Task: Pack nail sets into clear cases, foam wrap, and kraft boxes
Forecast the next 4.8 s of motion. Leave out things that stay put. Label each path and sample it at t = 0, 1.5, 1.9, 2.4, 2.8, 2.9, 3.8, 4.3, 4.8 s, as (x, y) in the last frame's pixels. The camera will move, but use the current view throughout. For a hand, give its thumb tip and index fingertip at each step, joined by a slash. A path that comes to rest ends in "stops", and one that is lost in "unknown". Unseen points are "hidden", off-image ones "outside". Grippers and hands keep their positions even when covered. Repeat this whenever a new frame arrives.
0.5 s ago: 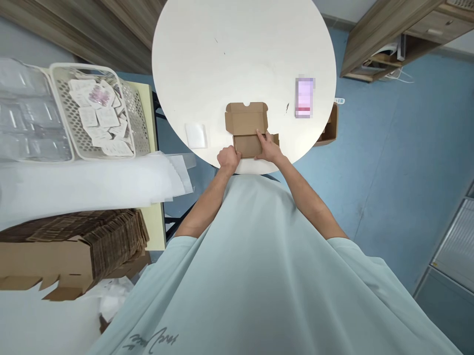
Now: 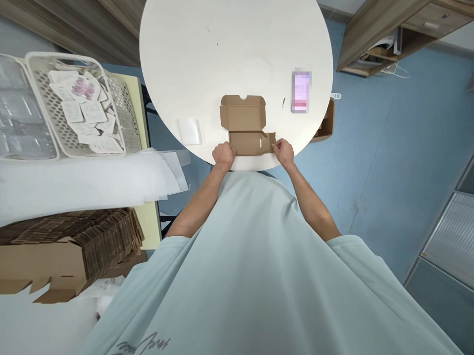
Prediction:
small kraft cardboard box: (244, 126) (240, 125) (235, 120) (235, 119) (235, 119) (235, 119) (235, 119) (235, 119) (239, 117)
white foam-wrapped nail case: (190, 131) (190, 131) (190, 131) (188, 132) (194, 131) (200, 132) (237, 142) (237, 138) (235, 135)
left hand: (230, 150)/(229, 151) (226, 149)/(227, 151) (219, 139)/(217, 142) (192, 137)/(183, 136) (198, 136)/(185, 134) (203, 137)/(188, 136) (237, 144)/(224, 144) (230, 141)/(226, 137) (231, 143)/(231, 136)
right hand: (274, 144)/(275, 143) (259, 143)/(259, 146) (253, 140)/(256, 143) (255, 136)/(257, 143) (243, 133)/(248, 141) (240, 133)/(246, 140) (241, 143)/(249, 145) (245, 138)/(244, 140) (244, 143)/(243, 142)

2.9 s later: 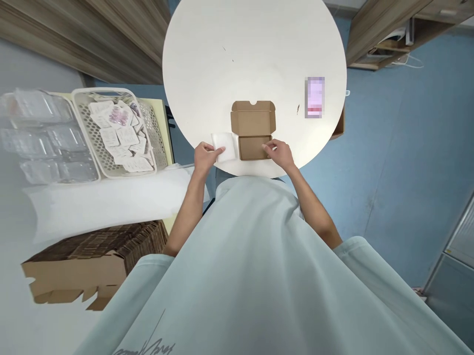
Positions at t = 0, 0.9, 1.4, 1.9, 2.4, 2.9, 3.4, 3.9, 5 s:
small kraft cardboard box: (254, 130) (254, 130) (254, 130) (257, 127) (257, 128) (258, 127) (262, 131) (263, 142) (262, 152)
white foam-wrapped nail case: (225, 147) (266, 156) (263, 151) (263, 149) (268, 148) (285, 149) (285, 149) (285, 149) hidden
left hand: (224, 149)/(212, 150) (257, 154)/(245, 154) (248, 150)/(245, 146) (249, 152)/(248, 145) (251, 143)/(245, 136) (247, 112)/(234, 107) (252, 126)/(237, 114) (254, 149)/(241, 135) (245, 162)/(245, 158)
right hand: (260, 143)/(265, 149) (261, 153)/(268, 154) (262, 146)/(261, 148) (261, 151)/(260, 149) (262, 141)/(264, 143) (272, 114)/(275, 113) (272, 121)/(276, 108) (275, 149)/(276, 135) (277, 159)/(275, 159)

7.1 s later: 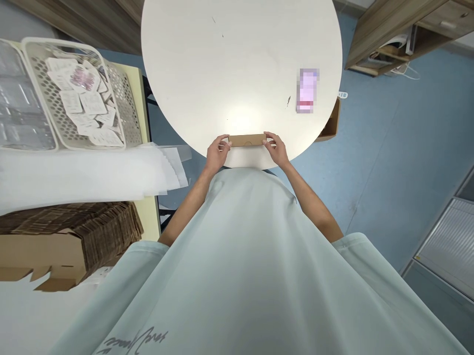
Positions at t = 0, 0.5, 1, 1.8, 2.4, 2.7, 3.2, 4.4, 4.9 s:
small kraft cardboard box: (247, 140) (247, 140) (247, 140) (250, 155) (255, 149) (254, 158) (275, 182) (374, 166) (377, 141)
left hand: (230, 142)/(230, 137) (235, 143)/(229, 133) (234, 144)/(230, 135) (240, 163)/(237, 155) (243, 164)/(236, 152) (243, 175)/(235, 161) (259, 199)/(255, 185) (368, 174)/(353, 165) (368, 148)/(362, 146)
right hand: (262, 136)/(262, 132) (260, 141)/(262, 132) (259, 143)/(261, 133) (263, 160)/(263, 156) (274, 158)/(272, 148) (275, 169)/(274, 156) (295, 202)/(295, 185) (397, 180)/(380, 173) (389, 151)/(388, 152)

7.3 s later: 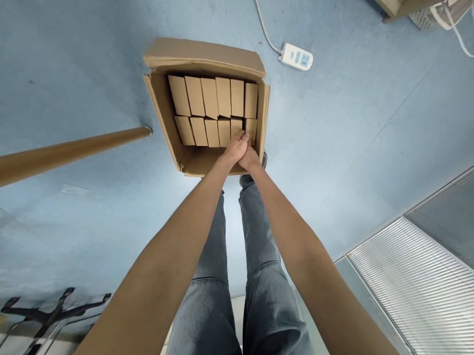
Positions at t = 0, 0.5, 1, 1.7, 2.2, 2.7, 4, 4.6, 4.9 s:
left hand: (248, 134)/(248, 132) (252, 193)/(260, 192) unknown
right hand: (237, 152)/(242, 142) (248, 199)/(243, 181) outside unknown

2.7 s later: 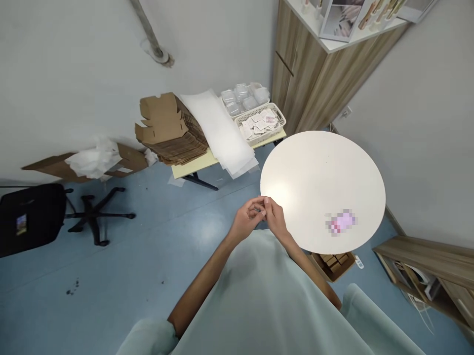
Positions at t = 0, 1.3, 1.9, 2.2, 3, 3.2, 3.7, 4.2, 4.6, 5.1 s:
card of dark red press-on nails: hidden hidden (248, 130) (244, 124) (281, 154) (282, 154) (279, 156) (277, 153) (272, 151) (279, 153)
left hand: (267, 210)/(266, 200) (247, 138)/(251, 133) (245, 135)/(247, 139) (247, 124)/(247, 128) (281, 147)/(277, 151) (279, 148)/(277, 150) (271, 152)/(277, 152) (272, 147)/(272, 148) (266, 144)/(276, 159) (274, 161)/(281, 158)
right hand: (266, 197)/(255, 200) (251, 135)/(249, 145) (256, 140)/(255, 149) (261, 148)/(259, 154) (284, 159)/(279, 168) (287, 157)/(284, 164) (289, 156)/(290, 160) (285, 152)/(287, 156) (283, 148)/(284, 153) (281, 145)/(284, 152)

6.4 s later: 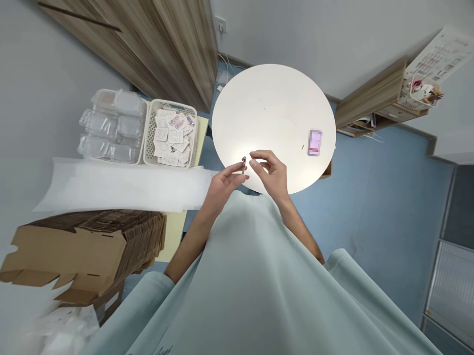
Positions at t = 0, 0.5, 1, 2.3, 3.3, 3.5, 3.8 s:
left hand: (245, 174)/(246, 164) (237, 171)/(235, 170) (237, 177)/(250, 169) (241, 170)/(238, 164) (237, 157)/(227, 141) (236, 157)/(228, 143) (236, 157)/(232, 148)
right hand: (248, 160)/(248, 155) (255, 158)/(254, 157) (254, 160)/(253, 159) (257, 155)/(257, 157) (252, 167)/(254, 168) stops

